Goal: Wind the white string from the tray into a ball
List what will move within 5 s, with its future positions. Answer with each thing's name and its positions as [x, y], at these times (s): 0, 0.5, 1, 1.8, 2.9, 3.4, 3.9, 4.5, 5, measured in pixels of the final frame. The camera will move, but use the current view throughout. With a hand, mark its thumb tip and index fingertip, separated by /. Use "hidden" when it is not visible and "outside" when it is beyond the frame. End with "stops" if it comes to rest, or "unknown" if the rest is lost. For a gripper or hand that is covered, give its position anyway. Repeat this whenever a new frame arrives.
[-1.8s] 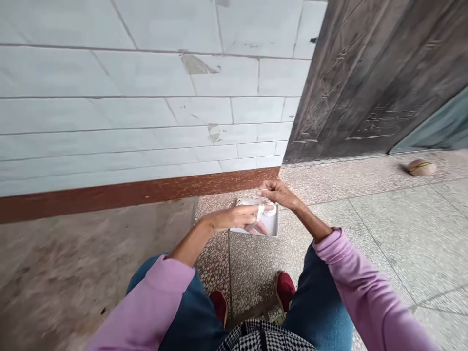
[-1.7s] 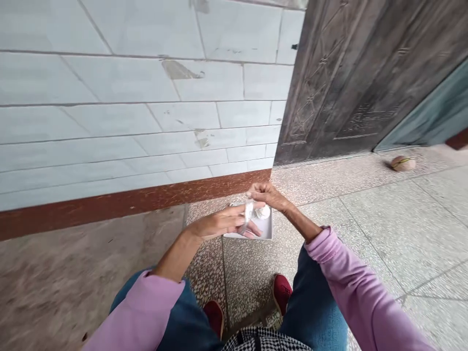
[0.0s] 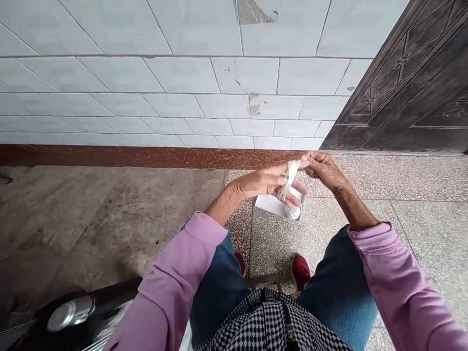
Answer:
white string bundle: [290, 178] [268, 154] [275, 167] [285, 185] [285, 185] [275, 168] [278, 181] [279, 174] [280, 183]
left hand: [293, 179]/[307, 164] [274, 162]/[280, 143] [277, 171]/[292, 154] [282, 191]/[301, 182] [286, 188]/[299, 180] [277, 172]/[284, 160] [278, 182]/[295, 171] [280, 182]/[286, 176] [280, 184]/[300, 174]
right hand: [300, 157]/[305, 169] [273, 203]/[269, 210] [285, 174]/[289, 183] [293, 163]/[299, 174] [293, 164]/[299, 175] [269, 193]/[274, 200] [285, 170]/[289, 180] [282, 177]/[292, 183] [282, 171]/[288, 183]

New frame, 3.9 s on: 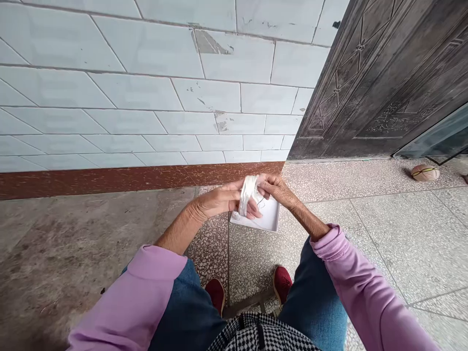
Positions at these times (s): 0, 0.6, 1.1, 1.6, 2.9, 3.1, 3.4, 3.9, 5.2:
white string bundle: [248, 193] [250, 186] [250, 195] [245, 184] [253, 186] [253, 188] [251, 185] [249, 180] [252, 177]
left hand: [246, 194]/[264, 181] [251, 193]/[257, 187] [249, 196]/[267, 185] [238, 178]/[244, 182] [244, 188]/[245, 192] [246, 187]/[248, 189] [253, 185]/[252, 175] [254, 183]/[248, 177] [250, 172]/[252, 169]
right hand: [253, 181]/[259, 190] [251, 188]/[262, 193] [251, 183]/[258, 194] [252, 183]/[255, 189] [246, 197]/[256, 191] [244, 194]/[255, 193] [249, 191]/[251, 193] [244, 179]/[252, 181] [254, 173]/[262, 179]

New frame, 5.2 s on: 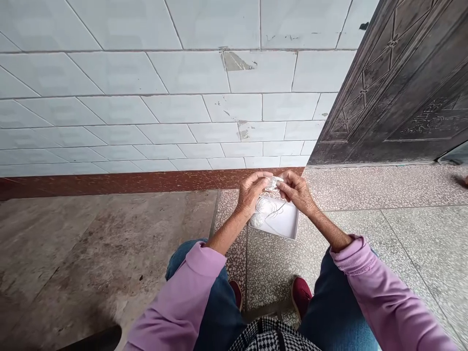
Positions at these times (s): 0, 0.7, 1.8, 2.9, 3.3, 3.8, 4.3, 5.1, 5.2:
white string bundle: [273, 183] [275, 183] [266, 176] [270, 177] [273, 189] [273, 181] [264, 181] [271, 183] [268, 182]
left hand: [271, 179]/[272, 176] [271, 177]/[273, 176] [266, 178]/[263, 175] [267, 179]/[266, 173] [266, 190]/[273, 185] [269, 186]/[268, 178] [267, 182]/[264, 184] [269, 186]/[268, 181] [265, 186]/[265, 182]
right hand: [275, 180]/[282, 185] [276, 180]/[279, 183] [268, 194]/[274, 202] [268, 192]/[273, 202] [277, 180]/[284, 190] [269, 187]/[279, 198] [268, 196]/[275, 204] [271, 196]/[277, 204] [271, 200]/[276, 208]

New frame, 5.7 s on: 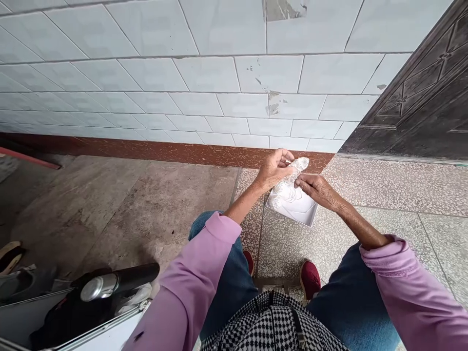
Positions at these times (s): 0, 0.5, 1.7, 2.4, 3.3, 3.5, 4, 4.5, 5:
white string bundle: [299, 167] [305, 171] [286, 158] [309, 174] [292, 160] [297, 167] [299, 167] [301, 181] [296, 161]
left hand: [294, 171]/[294, 162] [299, 180]/[299, 172] [290, 159]/[281, 159] [311, 180]/[303, 170] [301, 161]/[290, 159] [301, 172]/[295, 168] [299, 167]/[297, 164] [299, 185]/[296, 176] [295, 164]/[288, 157]
right hand: [295, 179]/[299, 189] [303, 171]/[307, 183] [292, 185]/[296, 192] [311, 160]/[315, 170] [293, 182]/[295, 192] [308, 168]/[307, 178] [296, 170]/[299, 182] [307, 168]/[312, 179] [297, 173]/[294, 178]

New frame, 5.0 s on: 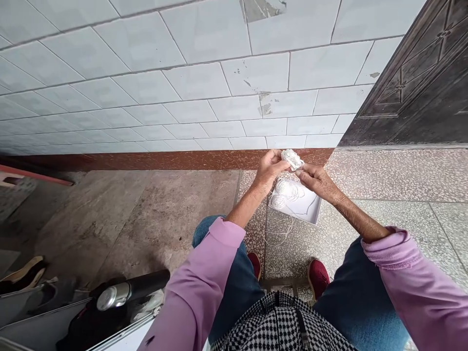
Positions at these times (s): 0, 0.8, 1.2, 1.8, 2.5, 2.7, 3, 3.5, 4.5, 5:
white string bundle: [292, 160] [289, 164] [302, 169] [305, 169] [306, 158] [306, 160] [302, 163] [307, 178] [297, 162] [297, 171]
left hand: [291, 164]/[284, 157] [296, 167]/[286, 160] [302, 172]/[294, 165] [304, 173]/[295, 164] [301, 166]/[295, 157] [301, 168]/[296, 158] [302, 166]/[293, 161] [303, 180]/[298, 172] [296, 168]/[288, 161] [297, 169]/[294, 169]
right hand: [293, 172]/[292, 178] [300, 172]/[301, 181] [297, 167]/[301, 177] [310, 157]/[315, 169] [299, 174]/[303, 177] [309, 161]/[310, 176] [301, 168]/[301, 175] [309, 159]/[311, 172] [295, 170]/[296, 175] [300, 169]/[305, 181]

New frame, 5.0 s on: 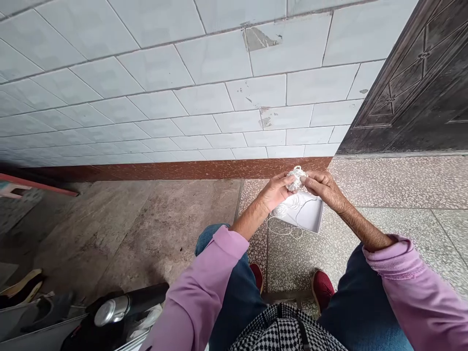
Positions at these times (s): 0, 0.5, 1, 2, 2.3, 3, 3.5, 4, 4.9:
white string bundle: [295, 178] [292, 172] [301, 177] [295, 166] [309, 179] [299, 174] [306, 185] [307, 177] [299, 171]
left hand: [296, 176]/[293, 177] [295, 173]/[290, 171] [302, 181]/[298, 176] [300, 168]/[290, 164] [309, 186]/[307, 176] [302, 182]/[301, 170] [311, 187]/[308, 181] [306, 179]/[302, 169] [298, 178]/[290, 169]
right hand: [298, 177]/[303, 188] [300, 183]/[302, 194] [302, 179]/[307, 191] [297, 185]/[301, 194] [321, 163]/[321, 176] [304, 174]/[311, 184] [306, 171]/[319, 181] [306, 168]/[312, 180] [298, 179]/[301, 189]

